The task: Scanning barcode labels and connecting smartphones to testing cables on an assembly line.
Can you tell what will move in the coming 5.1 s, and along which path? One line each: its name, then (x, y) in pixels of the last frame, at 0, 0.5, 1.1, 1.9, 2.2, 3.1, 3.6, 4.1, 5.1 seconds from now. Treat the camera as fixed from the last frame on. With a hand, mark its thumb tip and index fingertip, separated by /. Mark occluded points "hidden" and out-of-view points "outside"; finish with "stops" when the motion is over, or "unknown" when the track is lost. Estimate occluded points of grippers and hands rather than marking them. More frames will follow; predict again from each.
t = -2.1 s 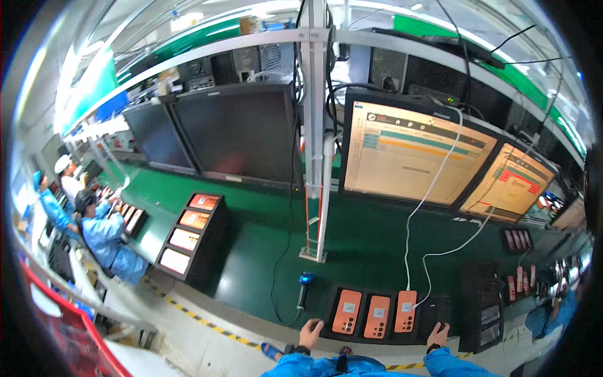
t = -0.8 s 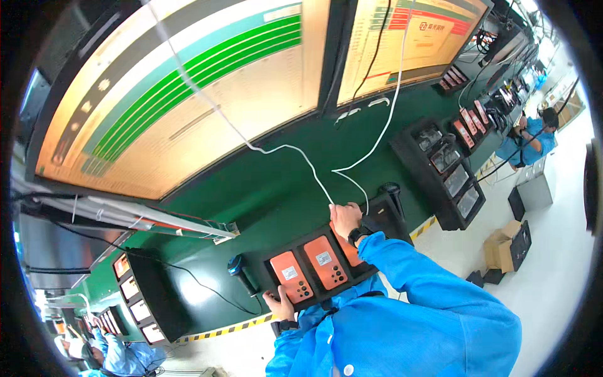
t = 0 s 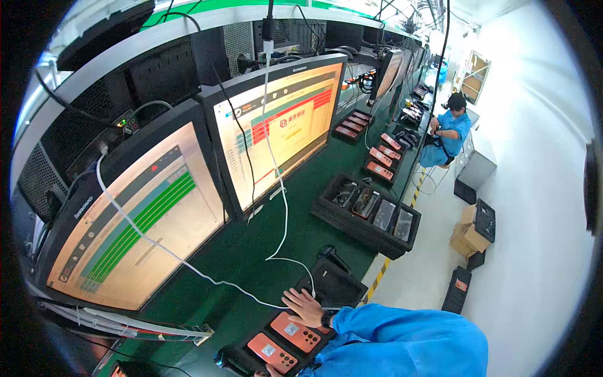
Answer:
black tray with three orange phones: (303, 325) (295, 319) (219, 251) stops
white USB cable: (285, 231) (285, 231) (285, 231) (285, 231) (285, 231) (285, 231) (289, 208) (435, 131) (265, 271)
left hand: (267, 364)/(256, 371) (267, 373)/outside (224, 325)/(221, 320) (246, 373)/(229, 374) (262, 373)/(246, 372) (334, 290)/(318, 287) (325, 291)/(312, 285) (331, 294)/(320, 285) (335, 296)/(324, 288)
right hand: (289, 316)/(284, 299) (346, 281)/(354, 280) (269, 254)/(269, 252) (288, 321)/(280, 306) (343, 261)/(346, 250) (346, 273)/(344, 269) (303, 242)/(298, 238) (402, 305)/(404, 304) (331, 274)/(327, 271)

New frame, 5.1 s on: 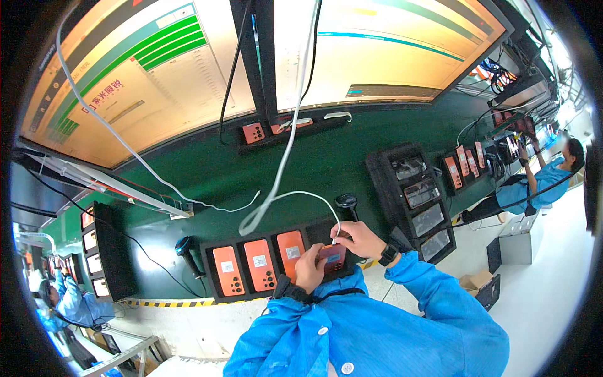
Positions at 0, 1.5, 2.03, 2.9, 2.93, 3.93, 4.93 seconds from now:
blue and black barcode scanner: (187, 252) (216, 280) (216, 281) hidden hidden (182, 256) (182, 256)
white USB cable: (155, 175) (394, 180) (222, 184) (222, 131) (228, 129) (200, 160) (241, 133)
white USB cable: (273, 193) (319, 156) stops
orange smartphone: (331, 257) (322, 243) stops
orange smartphone: (228, 270) (228, 270) (228, 270) (228, 270) (228, 270) (226, 287) (218, 273)
left hand: (325, 261)/(321, 246) (228, 300)/(225, 291) (227, 304)/(225, 297) (230, 250)/(222, 247) (229, 249)/(221, 246) (226, 284)/(222, 275) (214, 312)/(207, 306)
right hand: (337, 240)/(336, 234) (328, 316)/(327, 315) (277, 271)/(269, 276) (244, 269)/(244, 264) (245, 266)/(244, 260) (222, 279)/(224, 273) (240, 226)/(241, 213)

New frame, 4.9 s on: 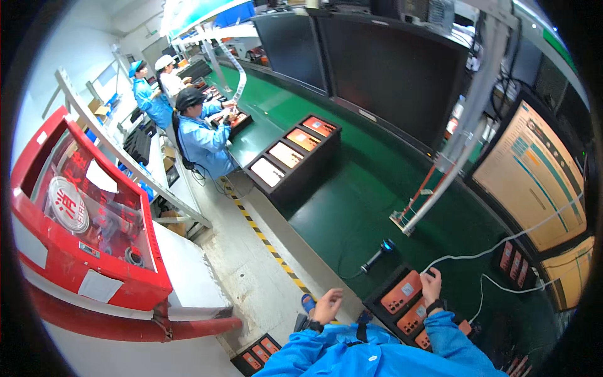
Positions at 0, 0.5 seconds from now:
left hand: (341, 300)/(341, 291) (274, 274)/(274, 270)
right hand: (422, 276)/(430, 269) (342, 284)/(345, 280)

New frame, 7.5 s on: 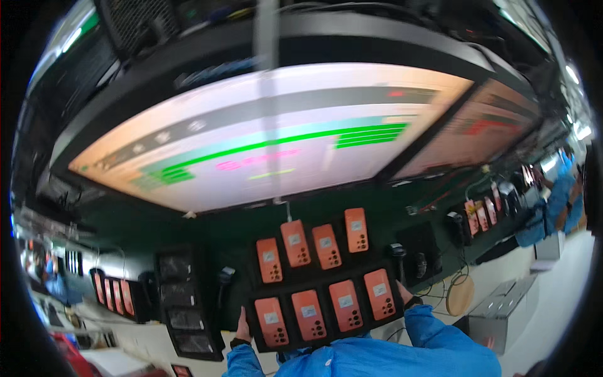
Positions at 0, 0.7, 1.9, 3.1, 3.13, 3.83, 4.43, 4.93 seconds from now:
dark barcode scanner with gray head: (225, 280) (225, 280) (224, 289) (235, 267) (230, 269) (225, 277) stops
white USB cable: (283, 203) (283, 203) (283, 203) (264, 220) (263, 219) (286, 219) (276, 249) (303, 202)
orange smartphone: (326, 247) hidden (326, 247) (305, 253) (306, 257) (286, 299) (298, 317) (304, 280)
left hand: (240, 307)/(255, 306) (258, 312)/(251, 314) (234, 298)/(227, 295) (241, 281)/(232, 273) (238, 283)/(228, 275) (290, 300)/(287, 290) (299, 323)/(297, 312) (300, 276)/(301, 267)
right hand: (391, 279)/(379, 282) (291, 231)/(300, 226) (318, 244)/(329, 237) (315, 242)/(319, 241) (316, 244)/(321, 244) (324, 272)/(318, 281) (310, 306)/(309, 301) (347, 230)/(354, 223)

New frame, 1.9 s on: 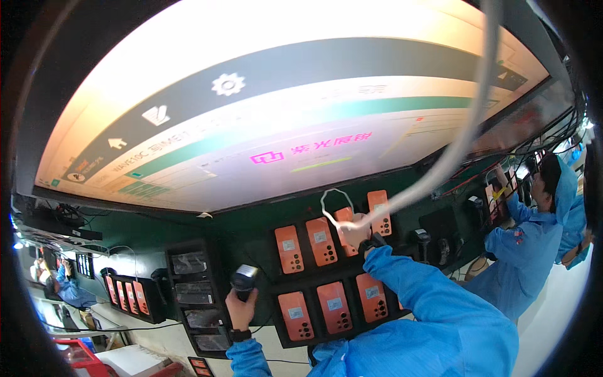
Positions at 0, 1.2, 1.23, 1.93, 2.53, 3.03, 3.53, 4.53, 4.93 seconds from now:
dark barcode scanner with gray head: (244, 281) (255, 256) (248, 258) (244, 267) stops
white USB cable: (377, 215) (287, 215) (286, 213) (333, 192) (326, 236) (354, 199) stops
orange smartphone: (349, 229) (330, 240) (332, 243) (313, 291) (326, 309) (329, 269) (325, 227) (347, 231) (347, 231)
orange smartphone: (380, 213) (380, 213) (380, 213) (380, 213) (380, 213) (378, 217) (364, 207) (382, 289) (362, 303)
left hand: (255, 290)/(247, 287) (262, 271)/(251, 262) (258, 271)/(247, 263) (318, 293)/(314, 281) (326, 316)/(324, 305) (327, 264)/(327, 255) (321, 227)/(315, 217) (373, 304)/(368, 294) (365, 312)/(355, 297)
right hand: (340, 226)/(352, 219) (341, 227)/(346, 226) (343, 229)/(348, 229) (354, 263)/(348, 273) (341, 300)/(338, 294) (373, 213)/(379, 205) (354, 216)/(369, 194) (420, 243)/(407, 254) (419, 249)/(423, 250)

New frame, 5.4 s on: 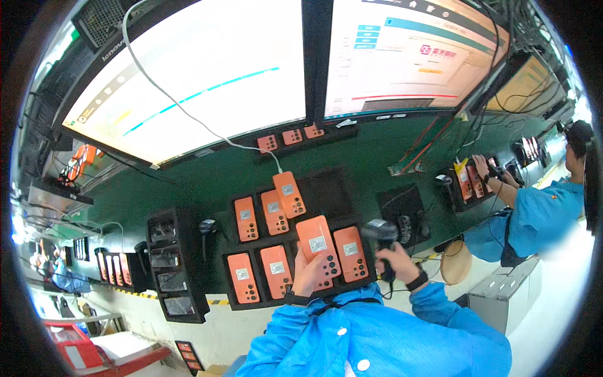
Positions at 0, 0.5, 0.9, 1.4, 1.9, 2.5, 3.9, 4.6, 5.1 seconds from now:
black barcode scanner: (381, 235) (357, 255) (368, 242) (368, 224) (373, 223) (373, 223) hidden hidden hidden
orange smartphone: (318, 248) (329, 239) (324, 240) (310, 273) (314, 281) (316, 281) (334, 199) stops
left hand: (323, 255)/(315, 240) (333, 253)/(329, 242) (331, 250)/(325, 239) (312, 270)/(308, 269) (306, 276)/(303, 278) (308, 275)/(303, 282) (298, 356)/(298, 354) outside (182, 356)/(184, 353)
right hand: (378, 252)/(379, 251) (353, 272)/(355, 265) (365, 259)/(368, 249) (368, 229)/(378, 227) (329, 253)/(325, 252) (331, 263)/(326, 259) (335, 256)/(338, 246) (288, 309)/(294, 309) (140, 330)/(142, 330)

